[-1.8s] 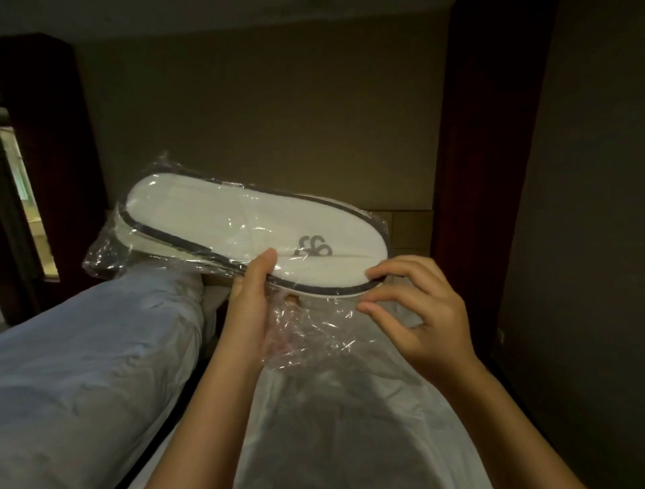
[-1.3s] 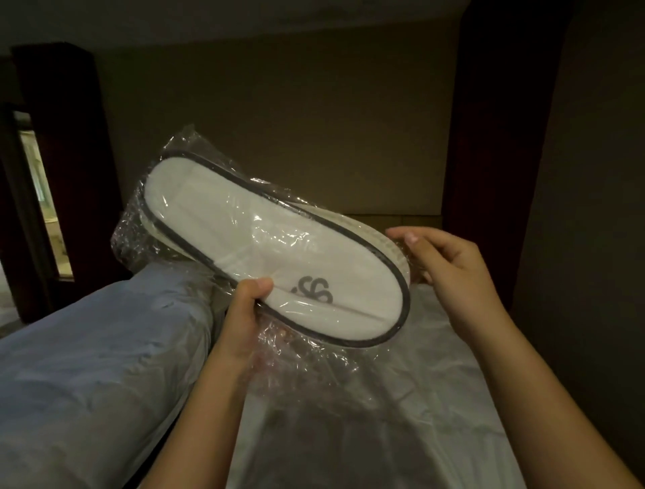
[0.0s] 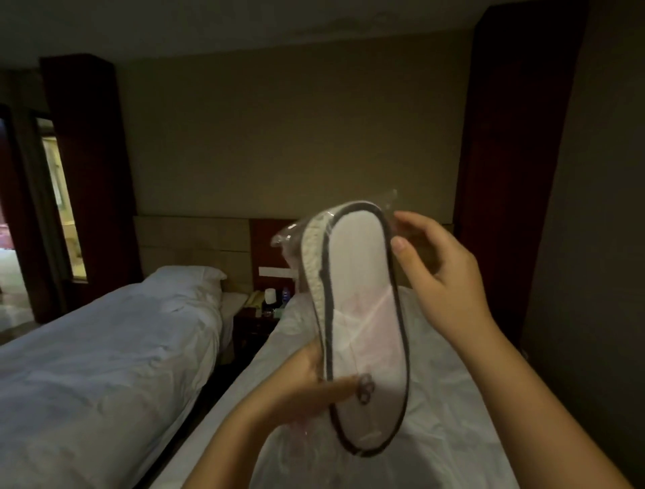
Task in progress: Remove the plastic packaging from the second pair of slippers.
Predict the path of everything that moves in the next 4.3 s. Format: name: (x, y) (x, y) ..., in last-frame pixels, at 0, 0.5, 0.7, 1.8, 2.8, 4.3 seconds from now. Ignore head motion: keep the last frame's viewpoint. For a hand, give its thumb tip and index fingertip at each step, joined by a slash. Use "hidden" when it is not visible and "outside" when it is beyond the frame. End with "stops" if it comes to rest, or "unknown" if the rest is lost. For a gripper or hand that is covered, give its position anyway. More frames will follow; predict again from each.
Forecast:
white slipper with dark trim: (364, 325) (361, 319) (360, 317) (351, 332) (322, 376) (383, 243)
white slipper with dark trim: (321, 297) (315, 292) (318, 298) (330, 323) hidden hidden
crumpled clear plastic wrapper: (307, 439) (297, 435) (296, 418) (318, 401) (263, 404) (236, 374)
clear plastic slipper packaging: (351, 318) (349, 312) (351, 311) (343, 328) (325, 356) (268, 344)
left hand: (370, 375)/(363, 331) (357, 377)/(348, 325) (344, 357)/(343, 328) (346, 340)/(337, 308) (319, 352)/(312, 338) (212, 337)/(233, 348)
right hand: (395, 238)/(392, 215) (394, 220)/(388, 208) (402, 213)/(386, 213) (373, 225)/(366, 229) (373, 257)/(365, 252) (483, 190)/(470, 193)

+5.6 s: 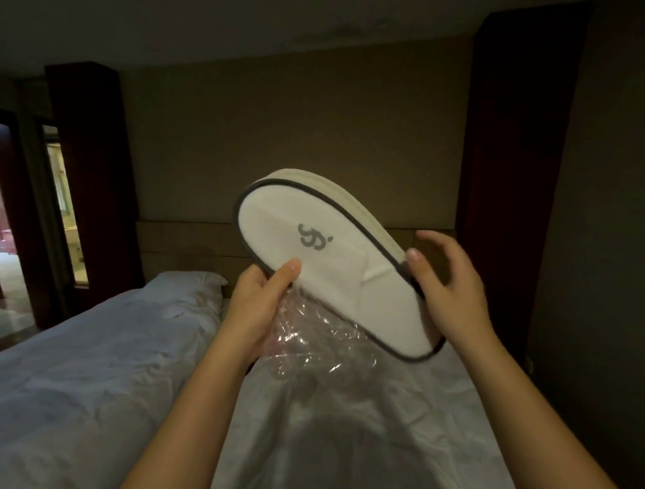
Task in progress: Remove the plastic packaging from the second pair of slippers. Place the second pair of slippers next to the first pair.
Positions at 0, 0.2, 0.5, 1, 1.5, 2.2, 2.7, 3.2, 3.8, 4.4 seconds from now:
white slipper with dark trim: (338, 267) (350, 286) (359, 279) (358, 285) (369, 296) (385, 277) (405, 272) (400, 274) (377, 294) (382, 331)
white slipper with dark trim: (358, 227) (376, 244) (396, 244) (360, 266) (322, 289) (324, 293) (319, 298) (318, 301) (331, 330) (369, 395)
crumpled clear plastic wrapper: (310, 338) (306, 350) (317, 360) (317, 359) (296, 358) (305, 362) (276, 368) (272, 381) (292, 384) (228, 408)
left hand: (298, 258)/(298, 260) (311, 267)/(312, 259) (333, 293)/(331, 294) (340, 299)/(316, 297) (318, 296)/(330, 282) (321, 283)/(326, 277) (292, 286)/(267, 306) (287, 290)/(263, 310) (321, 318)/(315, 302) (298, 309)/(310, 320)
right hand: (410, 250)/(415, 232) (380, 256)/(371, 243) (387, 249)/(385, 241) (391, 249)/(363, 255) (385, 258)/(363, 257) (402, 249)/(394, 245) (430, 253)/(428, 248) (416, 252)/(422, 241) (391, 262)/(387, 251) (378, 298)/(365, 283)

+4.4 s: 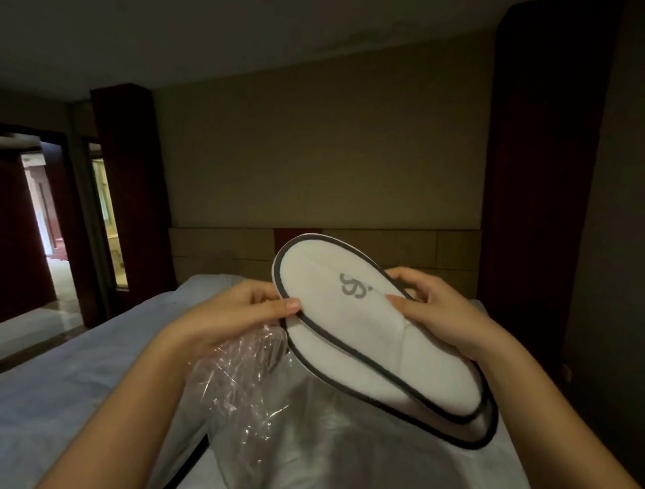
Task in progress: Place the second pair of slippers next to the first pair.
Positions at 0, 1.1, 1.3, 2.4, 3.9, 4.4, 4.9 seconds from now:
white slipper with dark trim: (381, 325) (385, 226) (379, 239) (256, 268) (8, 401) outside outside
white slipper with dark trim: (368, 383) (435, 231) (430, 231) (345, 266) (74, 407) (44, 415) (47, 413)
crumpled clear plastic wrapper: (240, 388) (329, 395) (287, 395) (226, 456) outside outside outside
left hand: (302, 303)/(313, 313) (337, 320)/(341, 307) (316, 319)/(326, 315) (220, 363)/(225, 372) outside outside outside
right hand: (379, 294)/(367, 281) (387, 253)/(412, 233) (393, 259)/(416, 225) (377, 284)/(368, 275) (89, 423)/(85, 422) (51, 433)/(47, 430) (51, 426)/(47, 425)

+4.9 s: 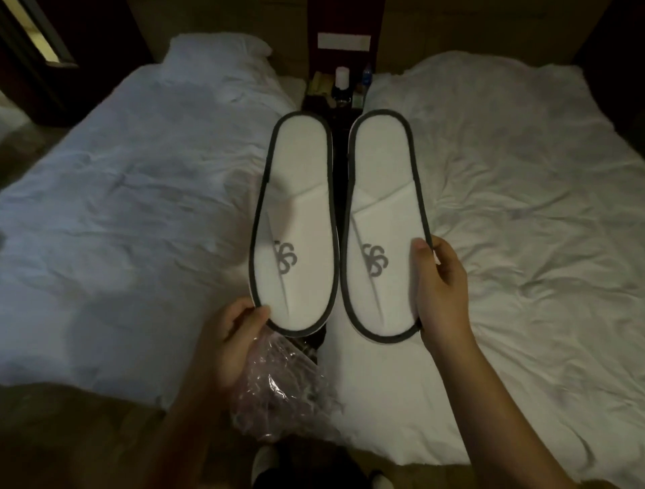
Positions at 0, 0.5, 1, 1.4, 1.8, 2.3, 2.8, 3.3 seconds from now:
white slipper with dark trim: (296, 224) (238, 230) (261, 271) (279, 314) (277, 330) (291, 354) (302, 358) (302, 357)
white slipper with dark trim: (385, 226) (296, 235) (306, 276) (314, 315) (308, 334) (314, 359) (324, 363) (324, 363)
crumpled clear plastic wrapper: (280, 388) (197, 340) (226, 360) (258, 384) (263, 389) (279, 403) (285, 412) (282, 398)
left hand: (269, 304)/(276, 321) (208, 283)/(199, 299) (233, 317)/(232, 326) (259, 348)/(259, 355) (262, 360)/(263, 361) (277, 376)/(278, 375) (288, 382)/(287, 386) (288, 372)/(285, 377)
right hand: (417, 242)/(405, 241) (314, 249)/(308, 249) (323, 290)/(316, 289) (325, 329)/(319, 332) (317, 344)/(318, 342) (322, 364)/(319, 363) (330, 369)/(337, 369) (329, 369)/(338, 369)

